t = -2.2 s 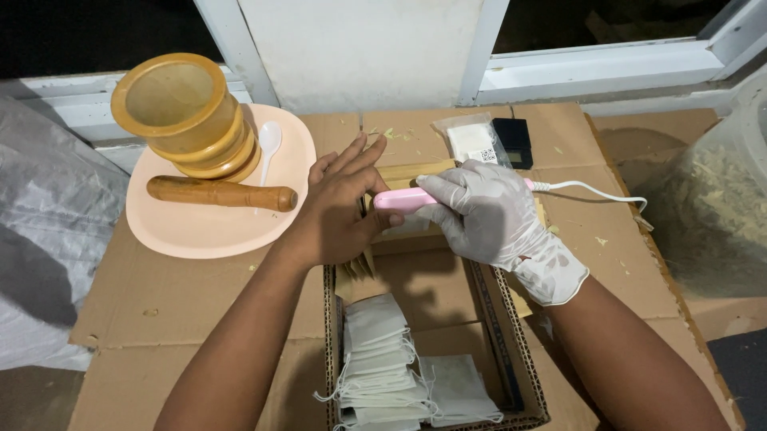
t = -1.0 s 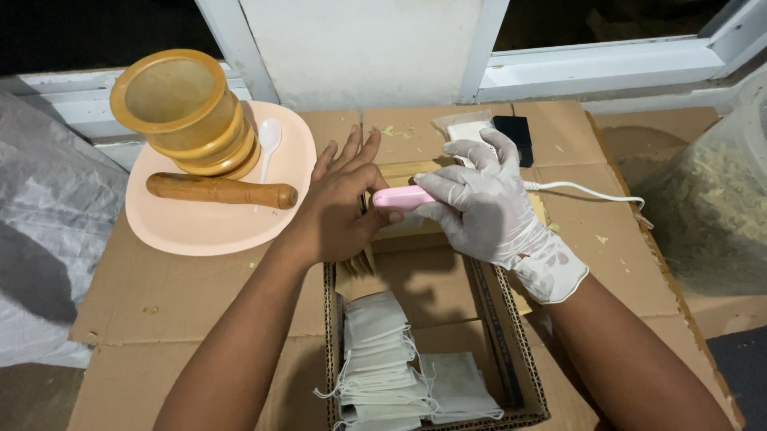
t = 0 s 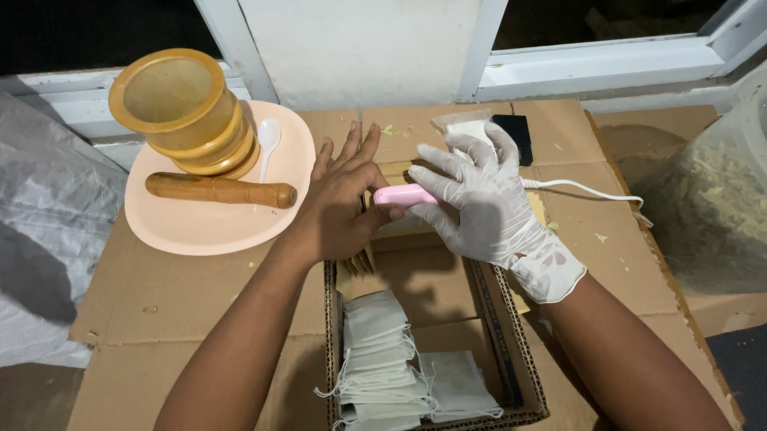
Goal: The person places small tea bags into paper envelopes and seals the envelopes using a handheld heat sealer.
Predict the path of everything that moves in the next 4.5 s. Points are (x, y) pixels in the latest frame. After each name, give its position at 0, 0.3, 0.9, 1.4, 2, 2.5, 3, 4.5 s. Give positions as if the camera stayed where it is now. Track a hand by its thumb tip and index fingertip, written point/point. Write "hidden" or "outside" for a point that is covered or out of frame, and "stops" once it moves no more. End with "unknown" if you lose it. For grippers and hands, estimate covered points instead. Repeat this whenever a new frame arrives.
right hand: (412, 209)/(409, 171) (420, 213)/(416, 178) (418, 213)/(419, 191) stops

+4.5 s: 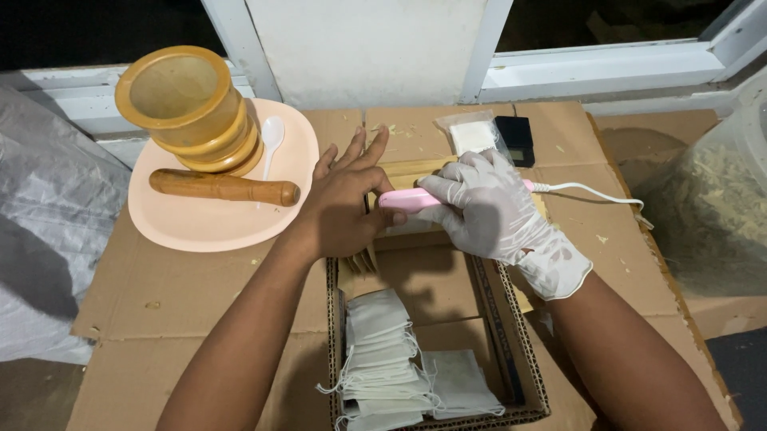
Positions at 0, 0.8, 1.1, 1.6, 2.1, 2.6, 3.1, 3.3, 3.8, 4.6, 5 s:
pink handheld heat sealer: (449, 194) (453, 190) (460, 173) (477, 184) (571, 212) (628, 239) (610, 250) (614, 248) (634, 263) (610, 261) (610, 261)
brown paper envelope: hidden hidden hidden hidden (547, 278) (547, 278) (547, 278) (547, 278) (547, 275) (550, 267) (580, 255)
left hand: (410, 218)/(392, 206) (402, 215)/(403, 161) (406, 210)/(400, 138) (420, 202)/(407, 133) (501, 218)/(523, 148) (577, 258)/(570, 207) (577, 278)/(581, 252) (577, 277)/(590, 253) (542, 263)/(556, 254) (555, 238)/(551, 251) (581, 238)/(585, 238)
right hand: (420, 214)/(428, 192) (437, 210)/(432, 170) (437, 195)/(445, 152) (451, 210)/(459, 150) (531, 239)/(566, 151) (596, 236)/(628, 200) (580, 255)/(599, 234) (586, 258)/(600, 242) (581, 253)/(579, 211) (589, 256)/(569, 206) (597, 233)/(576, 193)

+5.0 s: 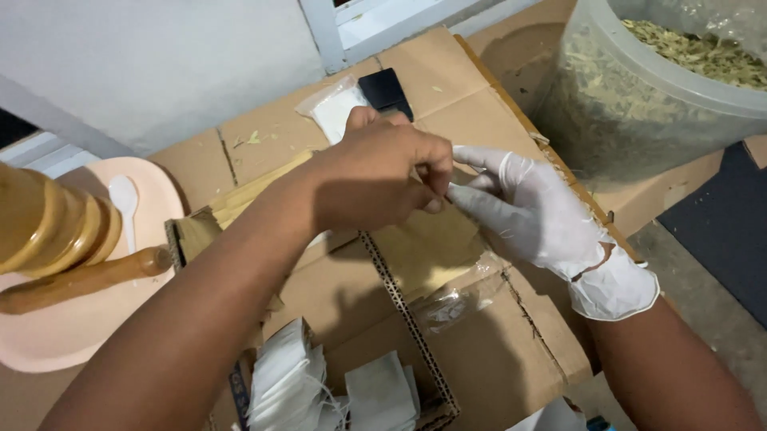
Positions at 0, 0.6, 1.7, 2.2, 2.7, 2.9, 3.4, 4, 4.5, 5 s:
brown paper envelope: (431, 233) (211, 191) (156, 253) (214, 270) (211, 256) (218, 261) (231, 264) (236, 263) (231, 262) (229, 268)
left hand: (439, 206)/(442, 205) (199, 188)/(121, 166) (154, 281)/(153, 210) (229, 268)/(199, 182) (218, 233)/(196, 192) (216, 251)/(201, 194) (244, 242)/(213, 218) (240, 244)/(215, 219) (243, 240)/(199, 232) (241, 233)/(197, 230)
right hand: (450, 196)/(423, 155) (324, 233)/(317, 227) (228, 170)/(208, 85) (228, 210)/(196, 136) (252, 218)/(214, 152) (259, 218)/(220, 159) (252, 227)/(228, 167) (265, 228)/(232, 182) (265, 227)/(226, 194) (251, 231)/(233, 214)

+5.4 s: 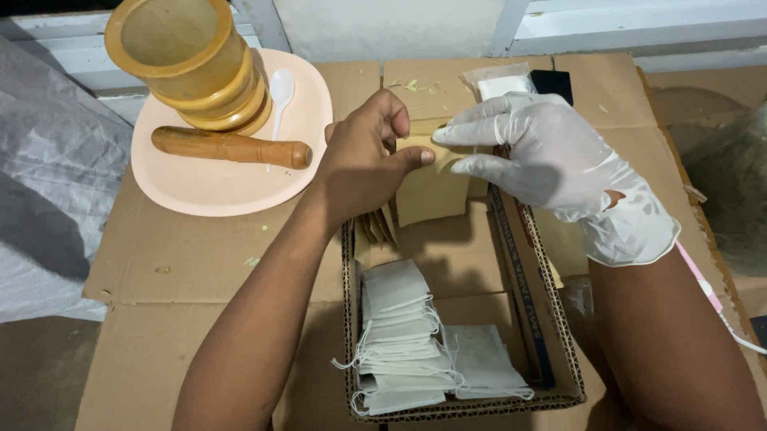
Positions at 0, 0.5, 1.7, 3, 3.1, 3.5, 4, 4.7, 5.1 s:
brown paper envelope: (431, 180) (428, 180) (434, 200) (443, 176) (445, 170) (434, 182) (438, 178) (437, 203) (435, 206)
left hand: (434, 152)/(401, 139) (436, 157)/(395, 142) (445, 188)/(437, 169) (423, 211)/(432, 100) (424, 207)/(435, 101) (429, 174)/(420, 155) (429, 156)/(420, 154) (408, 170)/(421, 173) (400, 170)/(421, 182)
right hand: (456, 164)/(441, 139) (458, 172)/(444, 153) (439, 171)/(461, 181) (455, 163)/(467, 165) (459, 166)/(463, 154) (449, 173)/(454, 171) (453, 157)/(455, 150) (465, 145)/(466, 133) (463, 151)/(474, 161)

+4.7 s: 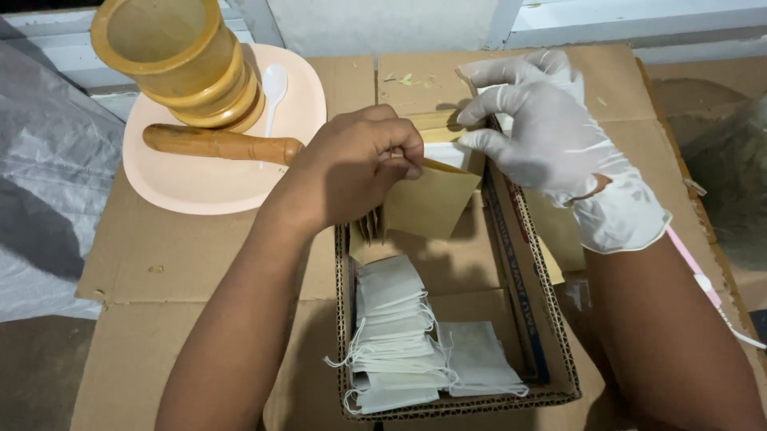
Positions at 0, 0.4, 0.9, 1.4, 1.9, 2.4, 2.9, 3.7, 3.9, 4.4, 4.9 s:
brown paper envelope: (431, 199) (430, 202) (430, 205) (430, 182) (437, 196) (435, 195) (431, 189) (431, 175) stops
white drawstring tea bag: (446, 156) (447, 154) (462, 105) (470, 87) (460, 106) (447, 111) (437, 106) (449, 104) (448, 104) (461, 116) (455, 125)
left hand: (402, 165)/(415, 169) (394, 165)/(415, 177) (400, 168)/(415, 179) (392, 147)/(411, 161) (411, 156)/(416, 166) (417, 157)/(403, 143) (408, 149)/(387, 123) (413, 143)/(376, 119) (408, 139)/(373, 119) (413, 143)/(380, 120) (415, 144)/(380, 121)
right hand: (460, 139)/(462, 126) (458, 145)/(470, 155) (501, 72)/(497, 30) (479, 105)/(495, 40) (470, 119)/(478, 53) (453, 127)/(460, 64) (451, 126)/(483, 0) (454, 130)/(469, 43) (452, 137)/(463, 48) (458, 129)/(470, 42) (463, 117)/(473, 40)

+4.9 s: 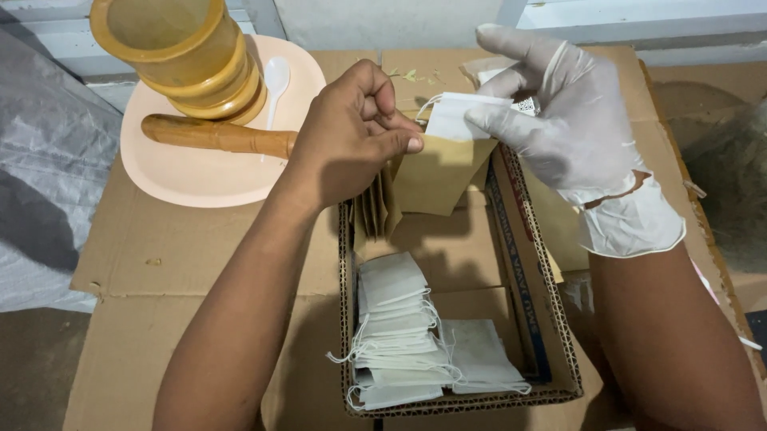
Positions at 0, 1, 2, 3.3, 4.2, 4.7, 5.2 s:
brown paper envelope: (440, 172) (438, 174) (471, 146) (462, 148) (467, 147) (471, 149) (454, 156)
white drawstring tea bag: (463, 121) (468, 131) (513, 91) (507, 97) (512, 98) (511, 93) (497, 105)
left hand: (422, 139)/(387, 115) (434, 133)/(396, 119) (421, 183)/(432, 119) (425, 195)/(444, 125) (426, 192)/(436, 127) (423, 197)/(422, 154) (435, 179)/(448, 157)
right hand: (471, 114)/(483, 36) (465, 149)/(462, 72) (491, 123)/(518, 36) (491, 128)/(507, 29) (503, 131)/(514, 22) (500, 139)/(520, 15) (489, 143)/(489, 39)

